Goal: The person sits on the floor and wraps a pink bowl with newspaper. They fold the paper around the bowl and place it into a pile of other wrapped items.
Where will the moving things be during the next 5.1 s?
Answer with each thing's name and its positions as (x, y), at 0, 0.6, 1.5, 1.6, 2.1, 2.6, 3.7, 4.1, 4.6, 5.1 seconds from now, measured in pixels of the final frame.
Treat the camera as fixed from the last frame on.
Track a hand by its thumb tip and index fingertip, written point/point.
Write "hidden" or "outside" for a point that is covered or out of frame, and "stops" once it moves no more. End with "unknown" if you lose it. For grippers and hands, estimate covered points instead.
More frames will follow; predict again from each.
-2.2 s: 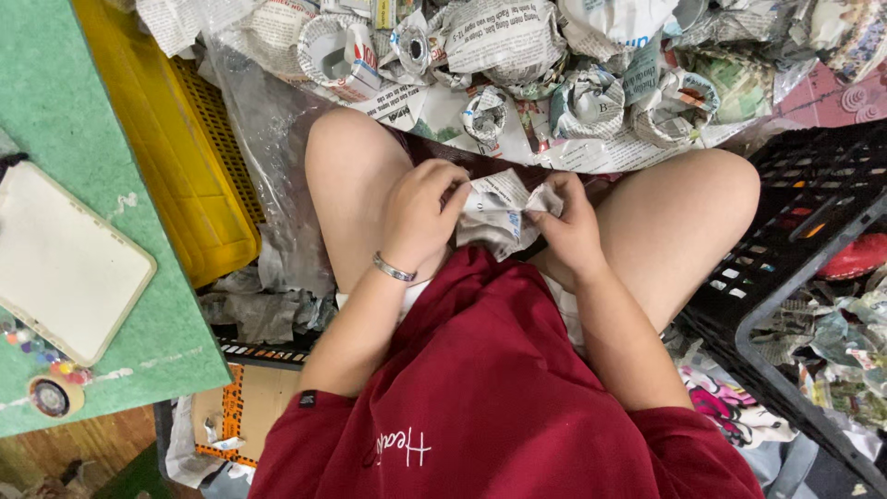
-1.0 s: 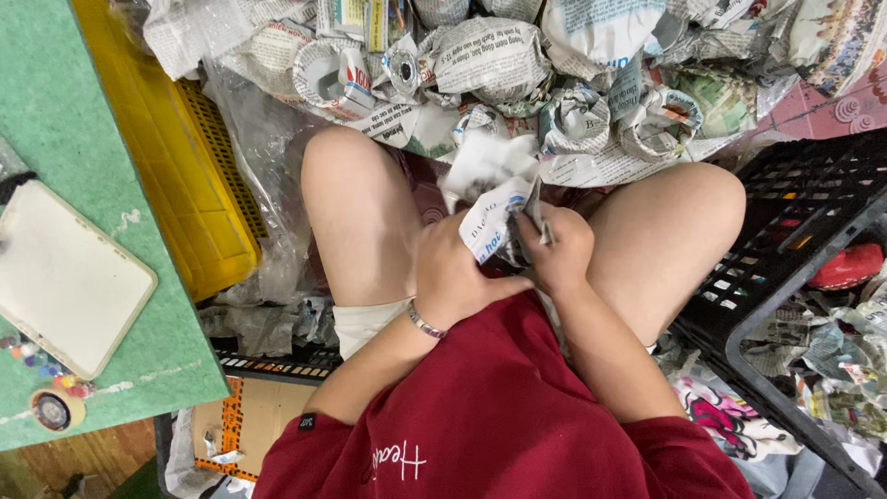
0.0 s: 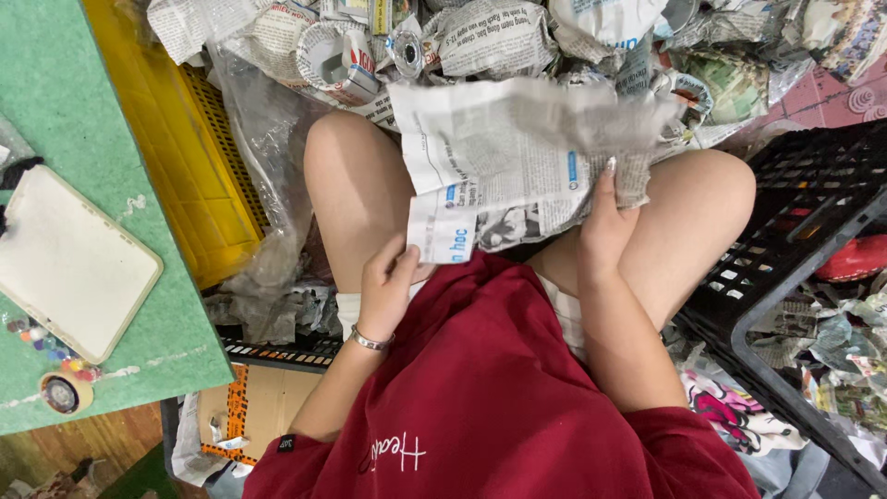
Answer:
torn newspaper sheet with blue print: (520, 164) (535, 215) (588, 325) (590, 326) (605, 334) (605, 334) (591, 332) (594, 334) (505, 336) (424, 284)
crumpled newspaper scrap: hidden hidden (745, 284) (760, 280) (816, 341) (861, 266) (861, 266) (861, 266) (789, 306) (818, 322)
left hand: (417, 250)/(421, 241) (430, 223)/(437, 211) (567, 225)/(568, 211) (568, 229)/(569, 215) (584, 237)/(584, 220) (586, 237)/(589, 219) (563, 234)/(564, 219) (562, 234)/(562, 216) (487, 234)/(482, 206) (394, 228)/(364, 201)
right hand: (606, 172)/(610, 156) (643, 255)/(629, 252) (741, 258)/(736, 235) (756, 258)/(735, 239) (835, 363)/(866, 377) (785, 290)/(789, 271) (669, 230)/(674, 224) (743, 240)/(749, 233) (828, 309)/(838, 315) outside

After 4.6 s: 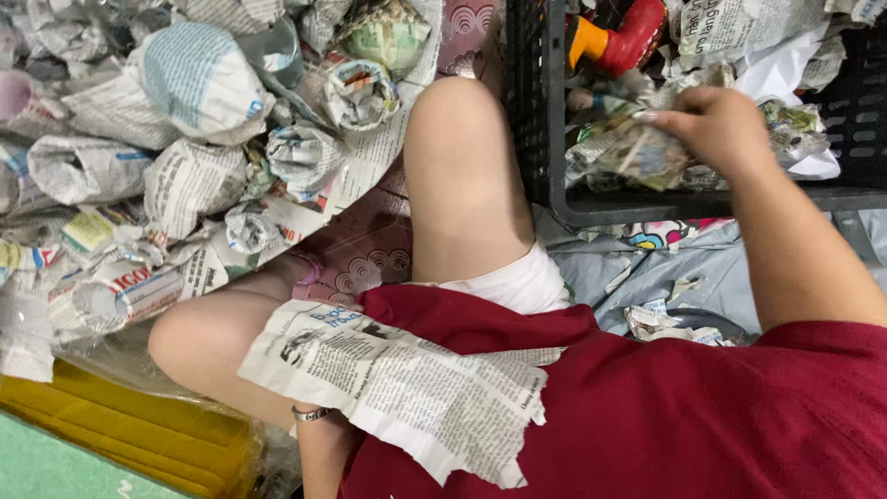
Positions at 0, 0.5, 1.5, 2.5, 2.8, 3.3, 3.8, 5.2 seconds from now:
torn newspaper sheet with blue print: (402, 385) (324, 391) (256, 450) (227, 465) (173, 471) stops
newspaper sheet with colourful adverts: (790, 132) (749, 99) (317, 376) (349, 331) (348, 354) (345, 371) (293, 356) (305, 329)
crumpled newspaper scrap: (638, 139) (662, 137) hidden hidden hidden hidden hidden hidden
left hand: (331, 321)/(319, 297) (269, 372)/(233, 371) (356, 364)/(314, 348) (315, 389)/(312, 375) (321, 384)/(315, 378) (285, 415)/(300, 391) (252, 469)/(249, 437) (292, 392)/(293, 383)
right hand: (655, 124)/(673, 117) (798, 97)/(800, 62) (318, 471)/(263, 380) (354, 316)/(341, 303) (340, 355)/(303, 369) (365, 422)/(352, 405) (345, 383)/(333, 382) (356, 360)/(352, 344)

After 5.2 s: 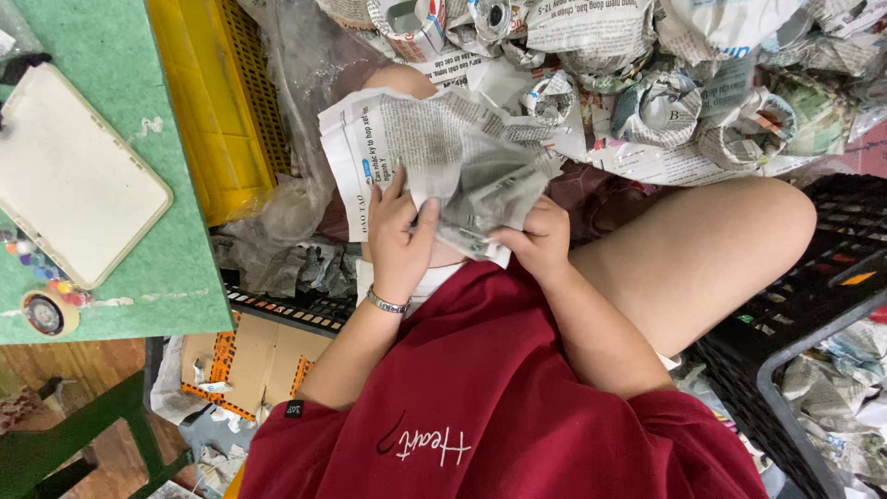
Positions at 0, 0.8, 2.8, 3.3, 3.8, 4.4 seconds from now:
torn newspaper sheet with blue print: (358, 152) (358, 152) hidden (363, 67) (418, 101) (473, 127)
newspaper sheet with colourful adverts: (464, 166) (446, 178) hidden (405, 154) (430, 218) (423, 211)
pink bowl: hidden hidden outside outside outside (372, 247)
left hand: (436, 201)/(435, 195) (408, 203)/(410, 197) unknown
right hand: (492, 237)/(498, 222) (503, 213)/(506, 186) outside outside unknown

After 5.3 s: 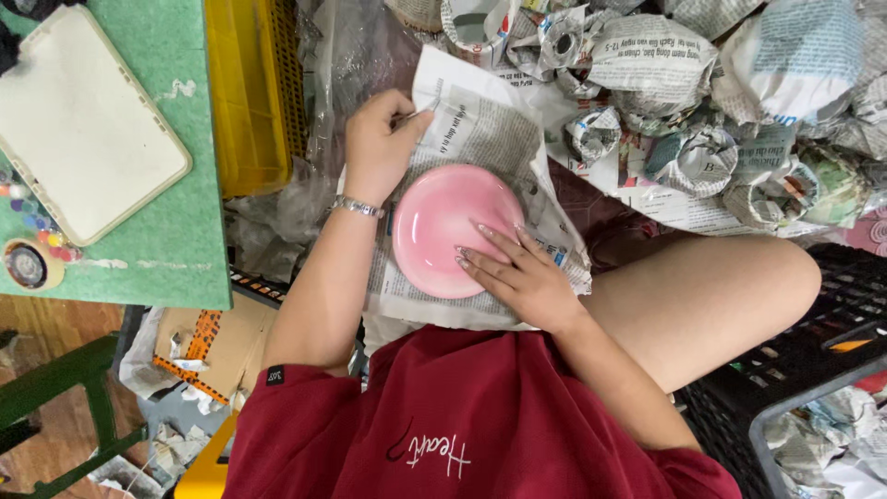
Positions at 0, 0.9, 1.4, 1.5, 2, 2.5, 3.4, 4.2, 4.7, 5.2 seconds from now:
torn newspaper sheet with blue print: (478, 125) (409, 117) (446, 115) (447, 114) (449, 122) (466, 120) (405, 119) (431, 113) (433, 108) (461, 226)
newspaper sheet with colourful adverts: (450, 256) (412, 251) (441, 254) (446, 255) (444, 256) (445, 255) (433, 248) (446, 245) (449, 246) (444, 291)
pink bowl: (457, 231) (445, 241) (451, 248) (451, 248) (451, 248) (451, 248) (451, 248) (451, 248) (451, 248) (461, 271)
left hand: (429, 115)/(410, 113) (359, 184)/(367, 166) (366, 175)/(366, 163) (368, 178)/(366, 163) (373, 201)/(369, 173) (370, 197)/(374, 179) (356, 194)/(349, 170) (365, 213)/(364, 194) (345, 186)/(344, 155) (374, 266)/(393, 255)
right hand: (492, 280)/(466, 258) (486, 288)/(458, 266) (529, 242)/(598, 201) (538, 230)/(624, 174) (561, 197)/(549, 183) (562, 202)/(563, 186) (560, 204)/(562, 225) (559, 185)/(554, 196) (553, 190)/(562, 155) (547, 248)/(523, 238)

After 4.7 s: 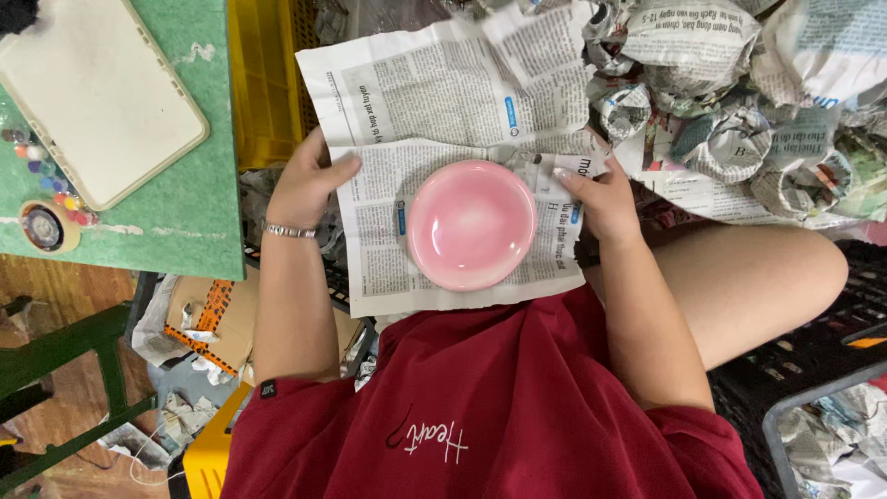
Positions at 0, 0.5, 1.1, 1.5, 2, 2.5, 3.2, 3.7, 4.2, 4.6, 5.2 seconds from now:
torn newspaper sheet with blue print: (450, 86) (475, 206) (420, 106) (450, 90) (441, 92) (456, 87) (442, 117) (470, 100) (474, 105) (475, 104) (471, 90)
newspaper sheet with colourful adverts: (460, 229) (455, 272) (441, 226) (457, 226) (454, 228) (450, 237) (448, 239) (446, 248) (449, 254) (456, 242) (448, 209)
pink bowl: (471, 225) (474, 250) (474, 225) (479, 229) (481, 246) (475, 246) (478, 256) (479, 259) (480, 264) (482, 263) (489, 221)
left hand: (357, 162)/(357, 131) (385, 243)/(405, 233) (458, 254)/(464, 230) (474, 195)/(488, 164) (483, 193)/(483, 168) (481, 180)/(477, 170) (475, 209)/(477, 198) (477, 223)/(474, 194) (468, 235)/(472, 203) (475, 222)/(480, 197) (481, 177)/(488, 151)
right hand: (569, 176)/(580, 140) (561, 233)/(537, 223) (554, 190)/(563, 176) (561, 169)/(558, 166) (558, 159)/(555, 150) (566, 175)/(556, 168) (573, 200)/(562, 202) (574, 186)/(563, 182) (553, 187)/(546, 185) (549, 193)/(543, 191) (593, 187)/(562, 173)

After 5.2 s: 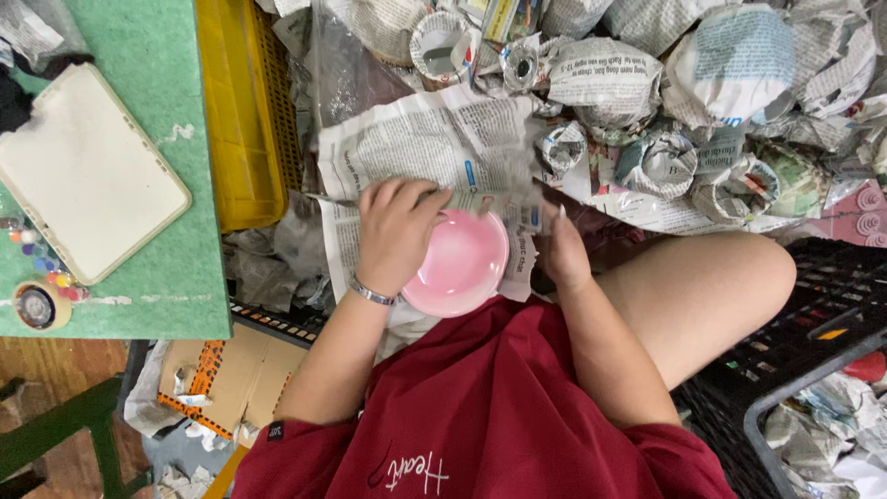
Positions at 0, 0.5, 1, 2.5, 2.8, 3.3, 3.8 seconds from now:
torn newspaper sheet with blue print: (430, 141) (418, 166) (422, 158) (440, 175) (437, 178) (428, 208) (433, 221)
newspaper sheet with colourful adverts: (423, 249) (379, 236) (382, 233) (390, 269) (393, 259) (390, 271) (390, 281)
pink bowl: (450, 259) (452, 275) (454, 263) (445, 262) (443, 260) (447, 277) (446, 282)
left hand: (444, 218)/(447, 195) (459, 247)/(474, 216) (457, 253)/(465, 201) (425, 184)/(386, 98) (438, 152)/(426, 123) (464, 240)/(460, 237) (473, 277)/(459, 242)
right hand: (557, 213)/(528, 203) (482, 275)/(473, 247) (535, 264)/(516, 222) (477, 235)/(487, 218) (477, 237)/(485, 218) (485, 235)/(488, 214) (490, 243)/(479, 213)

